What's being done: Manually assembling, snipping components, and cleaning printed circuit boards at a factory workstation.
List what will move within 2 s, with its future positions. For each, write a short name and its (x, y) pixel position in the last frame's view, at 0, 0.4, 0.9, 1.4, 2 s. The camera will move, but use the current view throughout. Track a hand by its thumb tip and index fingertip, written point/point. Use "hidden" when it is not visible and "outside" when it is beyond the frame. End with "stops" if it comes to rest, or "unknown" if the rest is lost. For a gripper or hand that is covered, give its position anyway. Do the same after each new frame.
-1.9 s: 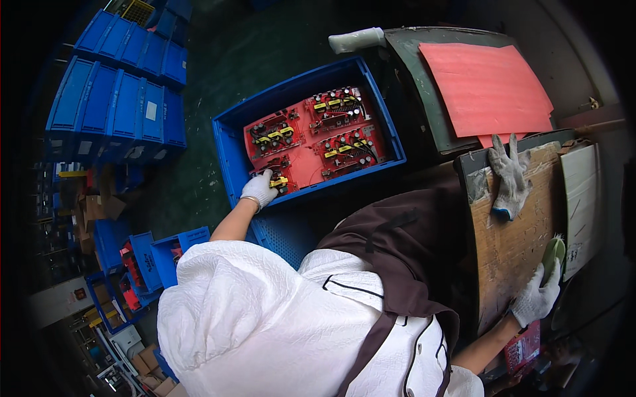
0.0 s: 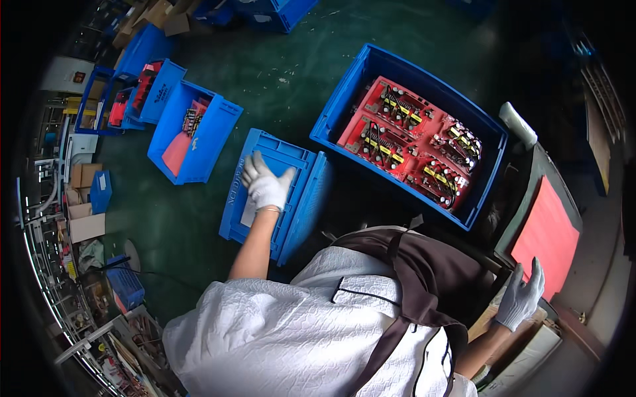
empty blue plastic crate: (275, 197) (284, 200) (237, 172) (326, 104) (446, 107)
left hand: (293, 171)/(261, 149) (257, 188)/(256, 183) (217, 154)/(216, 147) (318, 59)/(302, 49) (530, 161)/(523, 129)
right hand: (520, 272)/(535, 264) (515, 278)/(529, 270) (505, 276)/(519, 269) (499, 277)/(514, 271) (491, 299)/(505, 294)

